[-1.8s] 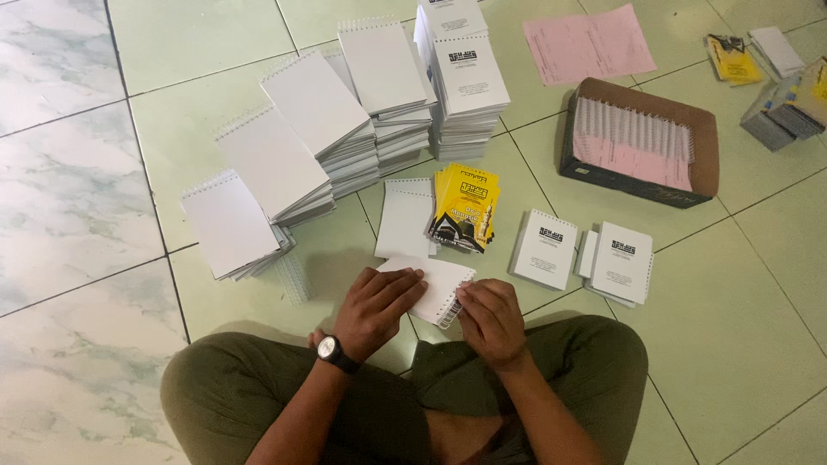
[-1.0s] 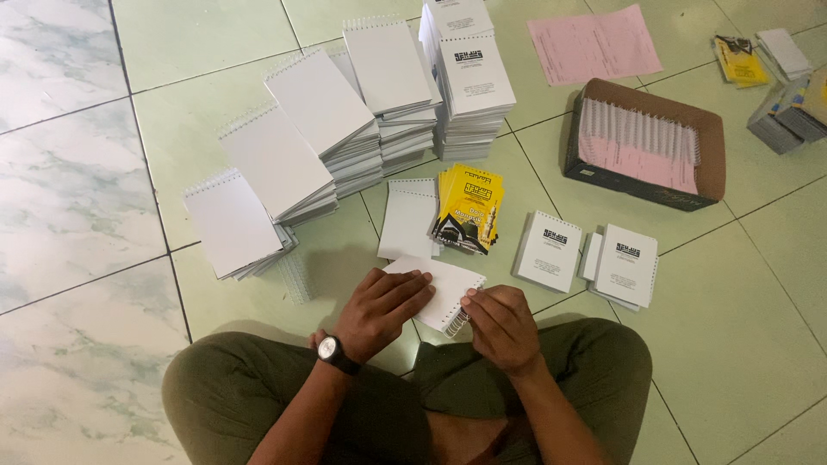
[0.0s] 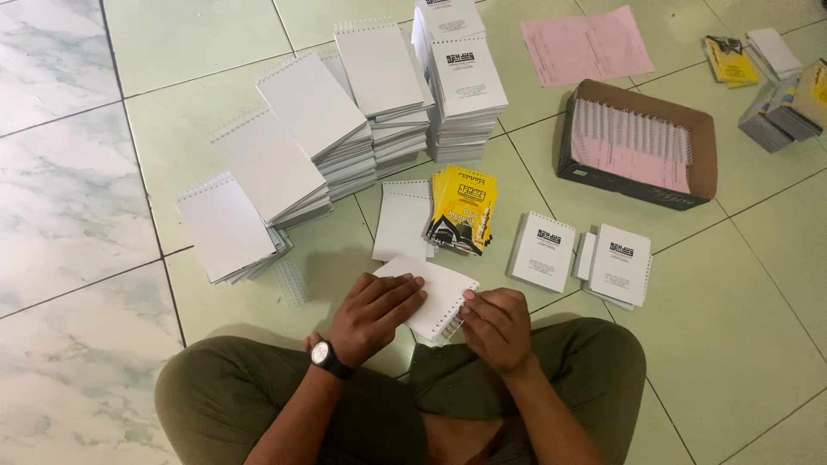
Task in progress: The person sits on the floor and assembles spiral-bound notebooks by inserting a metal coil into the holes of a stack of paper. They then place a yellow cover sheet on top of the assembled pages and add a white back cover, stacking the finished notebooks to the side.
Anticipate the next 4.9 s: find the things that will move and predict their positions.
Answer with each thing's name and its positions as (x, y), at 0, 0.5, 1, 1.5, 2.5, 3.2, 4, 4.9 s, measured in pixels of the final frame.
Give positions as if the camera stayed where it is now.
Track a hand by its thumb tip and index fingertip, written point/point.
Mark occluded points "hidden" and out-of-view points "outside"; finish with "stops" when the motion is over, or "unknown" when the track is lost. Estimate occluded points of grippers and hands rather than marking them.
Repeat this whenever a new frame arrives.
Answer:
white spiral-bound notebook: (429, 294) (429, 296) (428, 296) (438, 305) (415, 319) (397, 326) (233, 225) (229, 225)
left hand: (400, 298)/(433, 295) (401, 301)/(433, 297) (405, 293)/(432, 290) (412, 301)/(430, 300) (405, 321)/(412, 293) (388, 323)/(385, 310) (240, 236)/(185, 226) (237, 238)/(218, 222)
right hand: (462, 311)/(460, 309) (471, 301)/(474, 304) (451, 313)/(453, 317) (446, 308)/(455, 297) (436, 315)/(451, 310) (429, 313)/(442, 306) (456, 298)/(454, 286) (591, 262)/(615, 239)

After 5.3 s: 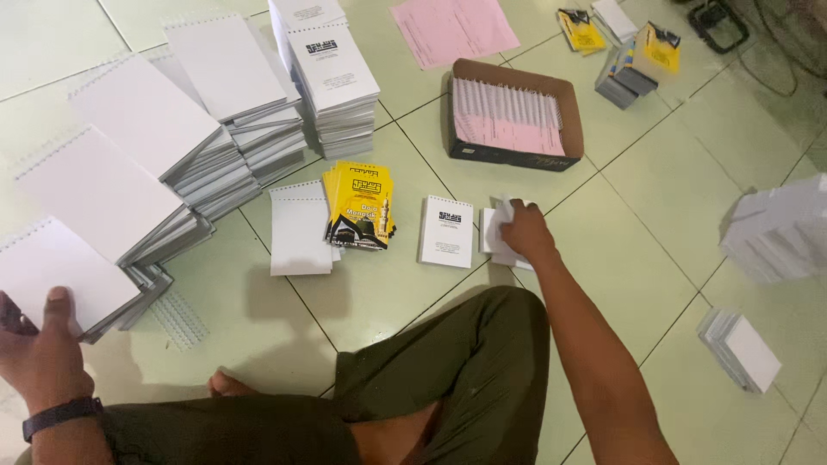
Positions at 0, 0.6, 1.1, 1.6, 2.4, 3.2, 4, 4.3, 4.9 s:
stack of punched pages with printed logo: (509, 226) (389, 260) (322, 289) (324, 289) (321, 288) (249, 304) (213, 319) (211, 321) (181, 337)
yellow cover sheet: (360, 207) (360, 207) (360, 207) (360, 207) (360, 207) (355, 208) (246, 294) (245, 297) (215, 319)
white back cover sheet: (300, 234) (300, 234) (300, 234) (300, 234) (300, 234) (300, 234) (294, 234) (300, 232) (248, 292)
left hand: (55, 288)/(10, 284) (321, 308)/(316, 284) (314, 293)/(304, 267) (312, 300)/(309, 285) (314, 301)/(299, 280) (260, 299)/(246, 273) (226, 301)/(212, 294) (219, 303)/(204, 299) (157, 283)/(213, 282)
right hand: (506, 224)/(513, 202) (410, 283)/(416, 247) (341, 302)/(345, 273) (350, 300)/(349, 276) (346, 298)/(346, 291) (348, 242)/(355, 245) (297, 289)/(282, 260) (301, 273)/(295, 271) (252, 335)/(228, 329)

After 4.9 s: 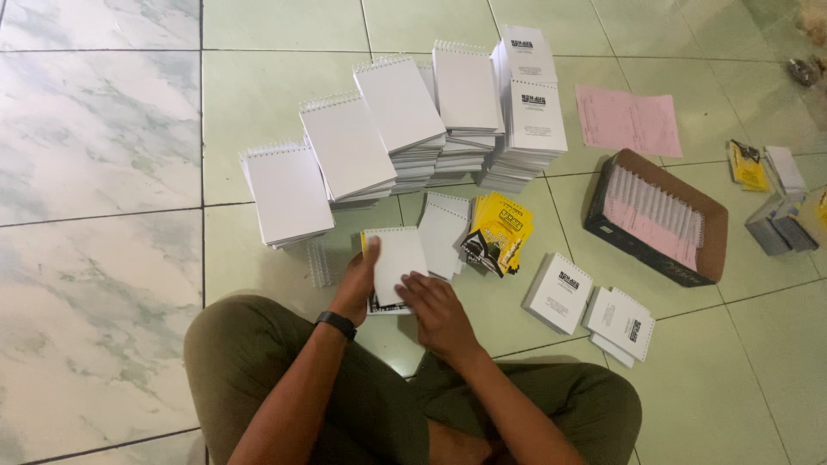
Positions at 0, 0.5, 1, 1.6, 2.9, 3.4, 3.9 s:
stack of punched pages with printed logo: (392, 275) (435, 270) (433, 274) (435, 273) (348, 211) (367, 217) (367, 219)
white back cover sheet: (397, 265) (435, 274) (432, 279) (436, 275) (349, 211) (367, 218) (368, 219)
white metal binding coil: hidden hidden hidden hidden (380, 297) (409, 296) (409, 301)
white metal binding coil: hidden hidden hidden hidden (360, 286) (393, 288) hidden
left hand: (383, 228)/(392, 245) (420, 280)/(411, 257) (415, 281)/(407, 259) (411, 284)/(413, 266) (344, 211)/(329, 189) (366, 222)/(355, 206) (370, 220)/(359, 211)
right hand: (412, 300)/(395, 287) (442, 295)/(445, 279) (435, 298)/(440, 283) (415, 295)/(426, 275) (382, 302)/(392, 292) (395, 309)/(413, 304) (412, 322)/(452, 299)

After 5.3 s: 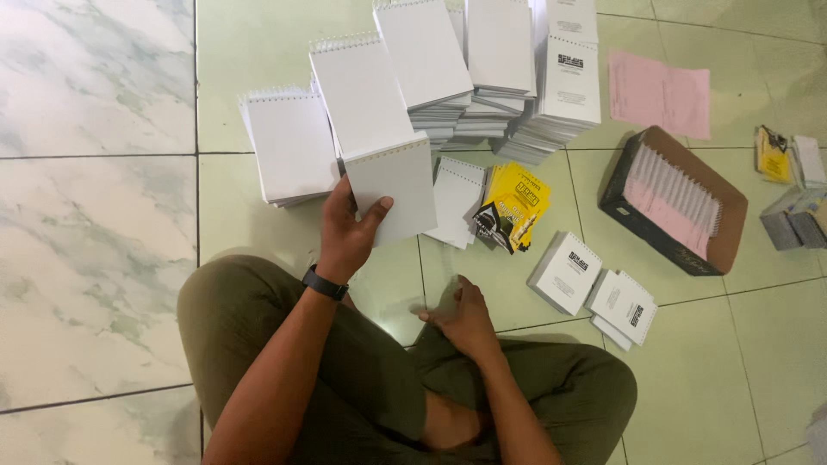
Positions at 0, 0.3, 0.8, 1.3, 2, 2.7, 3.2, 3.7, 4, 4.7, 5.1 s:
stack of punched pages with printed logo: (392, 190) (399, 195) (423, 225) (442, 265) (490, 258) (487, 265) (480, 263) (482, 284) (477, 285) (454, 318) (455, 326)
white back cover sheet: (392, 190) (399, 195) (423, 225) (442, 265) (489, 262) (486, 272) (484, 278) (482, 284) (477, 285) (454, 318) (455, 326)
white metal binding coil: (420, 307) (421, 281) (450, 286) (518, 258) (516, 281) (524, 299) (487, 286) (508, 290) (523, 294) (495, 287) (495, 305)
left hand: (393, 195)/(381, 183) (399, 200)/(388, 192) (427, 224)/(416, 213) (441, 261)/(448, 241) (475, 261)/(467, 235) (462, 267)/(455, 243) (454, 272)/(466, 248) (483, 279)/(482, 253) (482, 265)/(475, 250) (468, 301)/(475, 294) (471, 311)/(476, 305)
right hand: (416, 313)/(461, 279) (423, 282)/(445, 266) (461, 286)/(451, 269) (529, 272)/(527, 254) (501, 274)/(503, 272) (523, 285)/(533, 265) (501, 291)/(496, 256) (502, 283)/(500, 275) (513, 285)/(531, 272) (490, 281)/(492, 270) (481, 291)/(483, 289)

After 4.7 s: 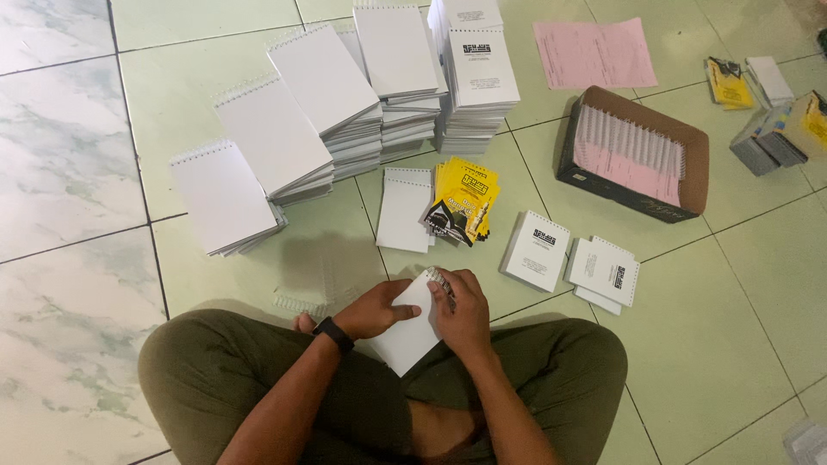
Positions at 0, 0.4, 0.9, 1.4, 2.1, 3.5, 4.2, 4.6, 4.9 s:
stack of punched pages with printed logo: (408, 323) (412, 331) (410, 335) (404, 325) (403, 319) (404, 328) (406, 335) stops
white back cover sheet: (408, 323) (412, 331) (410, 335) (404, 325) (403, 319) (404, 328) (406, 335) stops
white metal binding coil: (442, 284) (448, 301) (447, 302) (436, 285) (434, 277) (435, 286) (441, 301) (445, 307) (445, 311)
left hand: (418, 304)/(427, 295) (421, 313)/(430, 305) (421, 316)/(431, 305) (414, 305)/(420, 295) (412, 298)/(419, 285) (418, 309)/(421, 304) (419, 314)/(427, 300) (417, 320)/(426, 300) (417, 321)/(426, 300)
right hand: (433, 279)/(437, 268) (431, 290)/(435, 288) (429, 300)/(438, 306) (438, 291)/(444, 305) (442, 291)/(450, 302) (435, 291)/(433, 296) (431, 294)/(430, 298) (431, 296)/(432, 297) (428, 290)/(429, 290)

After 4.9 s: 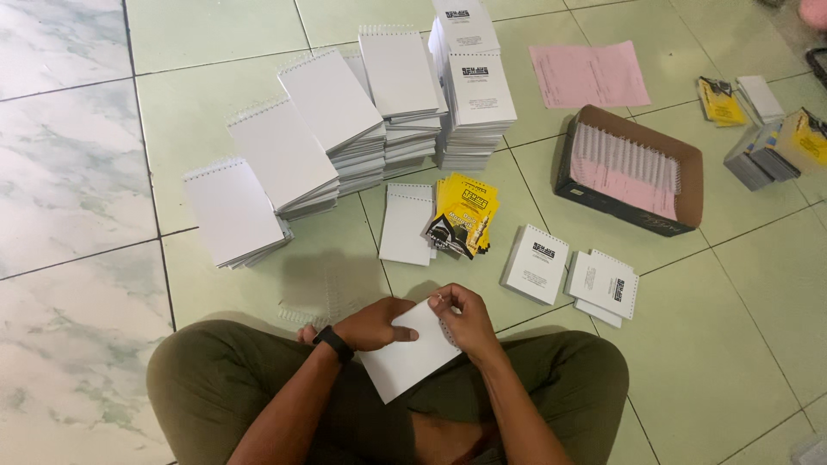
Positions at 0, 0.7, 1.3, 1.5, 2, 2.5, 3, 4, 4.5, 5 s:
stack of punched pages with printed logo: (410, 349) (407, 345) (407, 341) (408, 339) (403, 331) (405, 325) (403, 326) (405, 333) (407, 337) (408, 341)
white back cover sheet: (410, 349) (407, 345) (407, 341) (408, 339) (403, 331) (405, 325) (403, 326) (405, 333) (407, 337) (408, 341)
white metal binding coil: (446, 320) (443, 307) (439, 301) (441, 298) (434, 291) (434, 287) (431, 287) (434, 294) (435, 296) (439, 302)
left hand: (419, 331)/(427, 310) (416, 327)/(425, 313) (417, 319)/(426, 307) (420, 319)/(423, 309) (415, 310)/(419, 301) (411, 307)/(416, 297) (409, 307)/(416, 298) (418, 315)/(418, 298) (420, 318)/(423, 299) (422, 325)/(427, 304)
right hand: (429, 300)/(430, 300) (433, 296)/(432, 301) (432, 297)/(438, 301) (432, 297)/(441, 301) (435, 299)/(441, 306) (434, 303)/(448, 304) (440, 303)/(447, 309) (435, 302)/(435, 301) stops

